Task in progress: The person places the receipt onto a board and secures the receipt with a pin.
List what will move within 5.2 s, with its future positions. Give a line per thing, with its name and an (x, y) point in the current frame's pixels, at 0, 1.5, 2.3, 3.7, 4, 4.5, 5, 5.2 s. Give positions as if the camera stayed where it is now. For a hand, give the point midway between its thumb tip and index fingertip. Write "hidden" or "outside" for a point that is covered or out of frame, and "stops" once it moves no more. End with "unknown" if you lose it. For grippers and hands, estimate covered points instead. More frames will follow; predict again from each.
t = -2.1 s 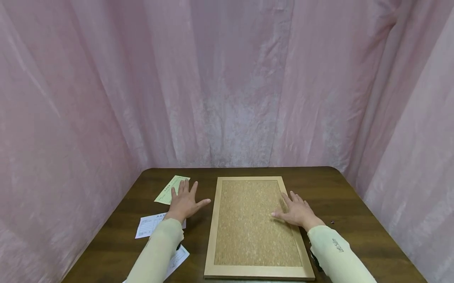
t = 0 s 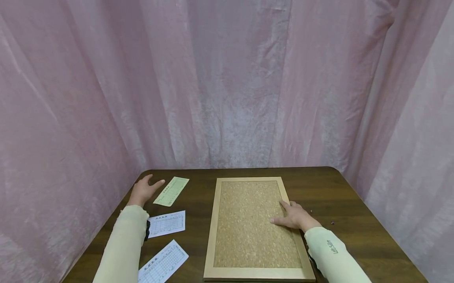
left hand: (156, 177) (154, 195) (156, 199) stops

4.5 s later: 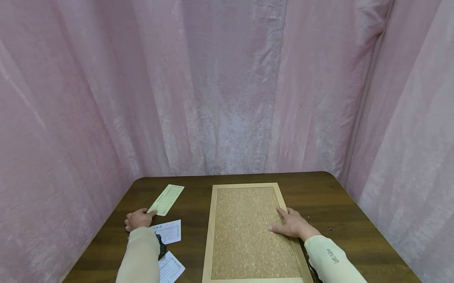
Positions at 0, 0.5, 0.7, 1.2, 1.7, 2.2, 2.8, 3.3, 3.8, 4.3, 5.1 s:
light green receipt: (166, 200) (166, 201) (166, 200) (167, 201) (166, 201) (167, 199) (168, 201) (165, 194) (167, 192) (168, 188) (180, 180)
left hand: (150, 210) (150, 211) (150, 212) (150, 212) (149, 210) (147, 206) (148, 205) (148, 202) (147, 199) (149, 193) (162, 183)

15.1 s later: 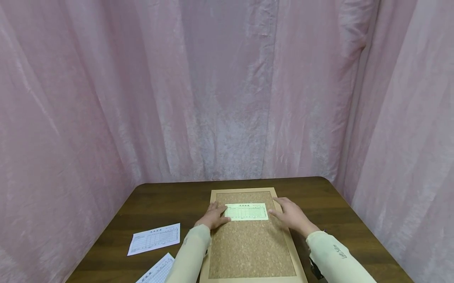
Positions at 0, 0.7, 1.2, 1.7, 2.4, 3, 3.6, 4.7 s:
right hand: (269, 202) (290, 190) (299, 194) (306, 199) (314, 209) (315, 212) (309, 210) (304, 215)

